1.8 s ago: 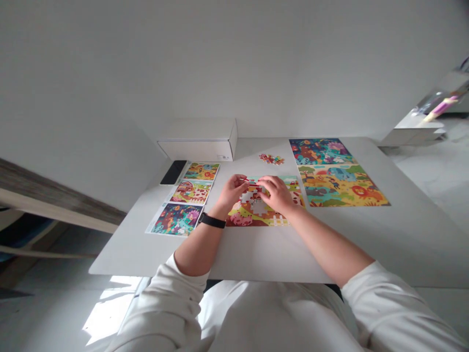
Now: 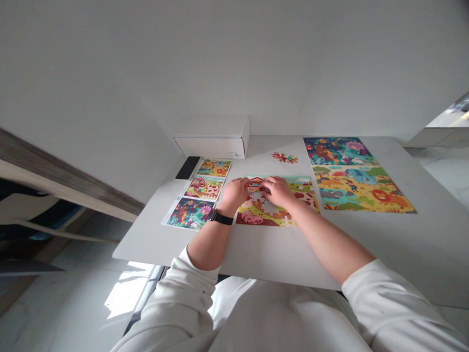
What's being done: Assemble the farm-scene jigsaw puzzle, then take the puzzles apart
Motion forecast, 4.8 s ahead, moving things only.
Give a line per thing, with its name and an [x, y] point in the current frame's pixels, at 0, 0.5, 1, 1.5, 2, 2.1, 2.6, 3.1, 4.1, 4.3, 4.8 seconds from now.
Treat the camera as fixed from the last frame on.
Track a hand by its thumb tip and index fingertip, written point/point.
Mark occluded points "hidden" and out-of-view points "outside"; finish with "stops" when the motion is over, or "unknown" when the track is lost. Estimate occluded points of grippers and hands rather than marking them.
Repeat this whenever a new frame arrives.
teal and green farmer puzzle piece: [291, 159] [291, 159] [291, 159] [291, 159] [291, 159] [291, 159] [291, 159] [290, 161] [282, 188] [281, 190] [276, 190]
left hand: [244, 187]/[252, 184] [245, 189]/[253, 188] [246, 189]/[252, 189] [250, 188]/[260, 184] [251, 188]/[261, 185] [251, 187]/[261, 183] [249, 182]/[254, 169] [248, 181]/[252, 169] [276, 191]/[274, 186] [277, 194]/[273, 190] [271, 194]/[268, 190]
right hand: [263, 191]/[259, 188] [263, 191]/[257, 188] [261, 193]/[256, 190] [262, 192]/[260, 192] [270, 181]/[264, 180] [277, 177]/[273, 177] [298, 161]/[300, 156] [290, 165]/[295, 156] [283, 191]/[285, 191] [281, 195]/[282, 193] [286, 193]/[283, 186]

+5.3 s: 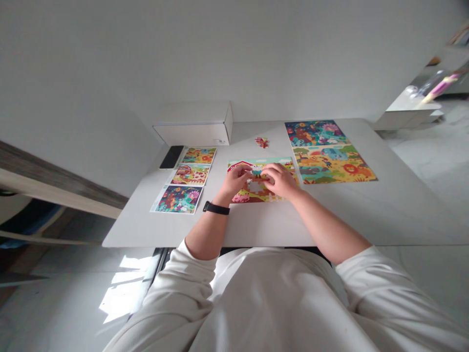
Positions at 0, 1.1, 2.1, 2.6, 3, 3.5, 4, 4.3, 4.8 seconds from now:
teal and green farmer puzzle piece: [256, 174] [255, 183] stops
red barn-window puzzle piece: [264, 144] [264, 144] [264, 144] [264, 144] [264, 144] [264, 144] [263, 146] [264, 145] [260, 156]
left hand: [252, 174]/[252, 171] [247, 186]/[251, 179] [247, 185]/[250, 178] [248, 181]/[251, 179] [242, 171]/[246, 167] [240, 171]/[246, 167] [239, 171]/[244, 165] [241, 171]/[247, 166] [247, 162]/[248, 163]
right hand: [265, 182]/[260, 178] [261, 191]/[258, 188] [262, 188]/[258, 189] [263, 185]/[259, 185] [277, 172]/[273, 173] [276, 153]/[273, 152] [265, 150]/[266, 145] [267, 145]/[272, 145] [265, 160]/[270, 161]

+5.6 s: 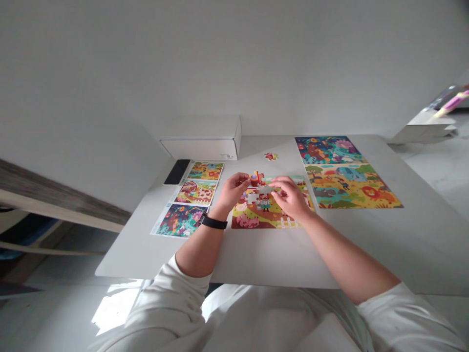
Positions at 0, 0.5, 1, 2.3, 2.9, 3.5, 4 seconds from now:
red barn-window puzzle piece: [257, 179] [256, 182] [250, 196] stops
left hand: [252, 180]/[249, 180] [249, 184]/[248, 181] [240, 181]/[243, 182] [245, 196]/[245, 187] [250, 198]/[254, 191] [254, 206]/[258, 195] [253, 193]/[255, 193]
right hand: [275, 191]/[270, 186] [263, 190]/[259, 186] [260, 197]/[255, 196] [258, 202]/[252, 203] [269, 197]/[264, 190] [286, 210]/[286, 195] [283, 201]/[285, 192]

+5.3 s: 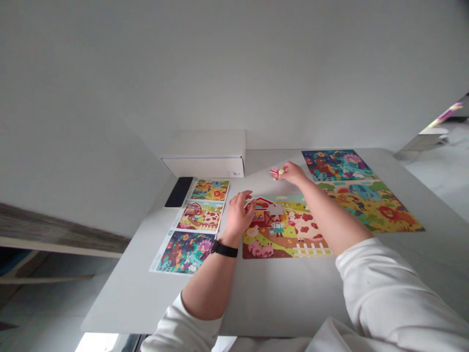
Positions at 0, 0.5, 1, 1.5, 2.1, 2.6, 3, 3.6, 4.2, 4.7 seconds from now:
red and yellow puzzle piece: [277, 173] [295, 198] [295, 205] [291, 210] [283, 209] [278, 213] stops
left hand: [253, 201]/[253, 194] [261, 201]/[261, 197] [283, 202]/[278, 206] [280, 207]/[275, 210] [273, 205]/[270, 210] [261, 211]/[266, 205] [263, 211]/[267, 207] stops
right hand: [276, 178]/[281, 172] [298, 195]/[301, 192] [297, 202]/[298, 199] [296, 198]/[295, 202] [287, 211]/[281, 208] [282, 212]/[276, 208] stops

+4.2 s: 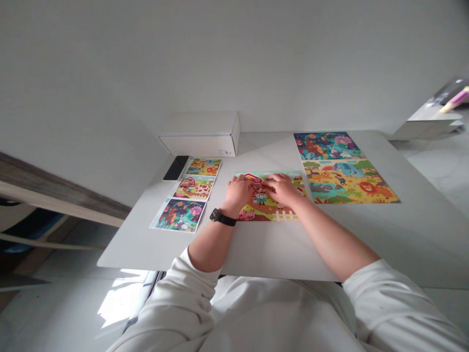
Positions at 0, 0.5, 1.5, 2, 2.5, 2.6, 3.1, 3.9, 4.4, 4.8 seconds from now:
farm-scene jigsaw puzzle: [270, 198] [270, 198] [270, 198] [270, 198] [267, 194] [266, 193] [267, 179] [269, 160] stops
red barn-roof puzzle piece: [250, 180] [250, 180] [250, 180] [250, 180] [250, 180] [249, 180] [250, 167] [254, 150] stops
teal and green farmer puzzle piece: [261, 198] [261, 198] [261, 198] [261, 198] [261, 196] [261, 196] [261, 182] [263, 162] stops
red barn-window puzzle piece: hidden hidden hidden hidden hidden [244, 188] [245, 175] [249, 157] stops
red and yellow puzzle piece: [261, 185] [261, 184] [261, 183] [261, 183] [261, 183] [261, 182] [262, 169] [265, 152] stops
left hand: [251, 186]/[255, 184] [251, 186]/[256, 184] [263, 194]/[265, 187] [267, 212]/[266, 186] [266, 216]/[267, 199] [260, 215]/[262, 203] [251, 198]/[255, 191] [255, 173]/[260, 168] [269, 180]/[271, 174] [272, 197]/[276, 195]
right hand: [265, 189]/[261, 185] [266, 189]/[261, 186] [267, 189]/[262, 188] [269, 193]/[263, 184] [297, 213]/[289, 202] [297, 217]/[289, 207] [294, 200]/[286, 192] [292, 176]/[285, 169] [293, 179]/[286, 173] [284, 194]/[274, 192]

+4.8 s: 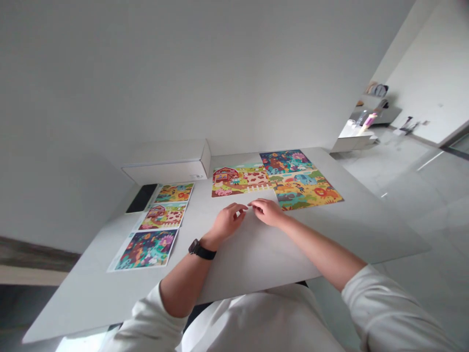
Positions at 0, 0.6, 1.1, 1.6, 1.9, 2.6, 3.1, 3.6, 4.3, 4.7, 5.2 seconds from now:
farm-scene jigsaw puzzle: [241, 179] [241, 179] [241, 179] [241, 179] [241, 179] [239, 181] [240, 214] [241, 215] [243, 224] stops
red barn-roof puzzle piece: [226, 172] [226, 172] [226, 172] [226, 172] [226, 172] [224, 173] [220, 202] [221, 202] [221, 209] stops
teal and green farmer puzzle piece: [235, 182] [235, 182] [235, 182] [235, 182] [235, 182] [234, 184] [232, 218] [233, 219] [234, 228] stops
red barn-window puzzle piece: [224, 178] [224, 178] [224, 178] [224, 178] [224, 178] [222, 179] [217, 211] [217, 212] [217, 220] stops
red and yellow puzzle piece: [235, 172] [235, 172] [235, 172] [235, 172] [235, 172] [234, 175] [232, 205] [233, 205] [234, 211] stops
left hand: [244, 213]/[249, 210] [241, 219]/[246, 219] [239, 219]/[245, 219] [240, 218]/[245, 218] [234, 210]/[240, 205] [230, 201]/[232, 196] [225, 244]/[231, 231] [215, 206]/[214, 196] [216, 204]/[215, 201] [218, 201]/[215, 202] [215, 197]/[214, 198]
right hand: [256, 209]/[247, 208] [254, 214]/[248, 216] [254, 213]/[249, 216] [259, 209]/[254, 211] [261, 205]/[256, 205] [250, 195]/[249, 188] [256, 237]/[252, 225] [259, 194]/[257, 188] [258, 200]/[256, 197] [254, 197]/[253, 195] [254, 195]/[254, 192]

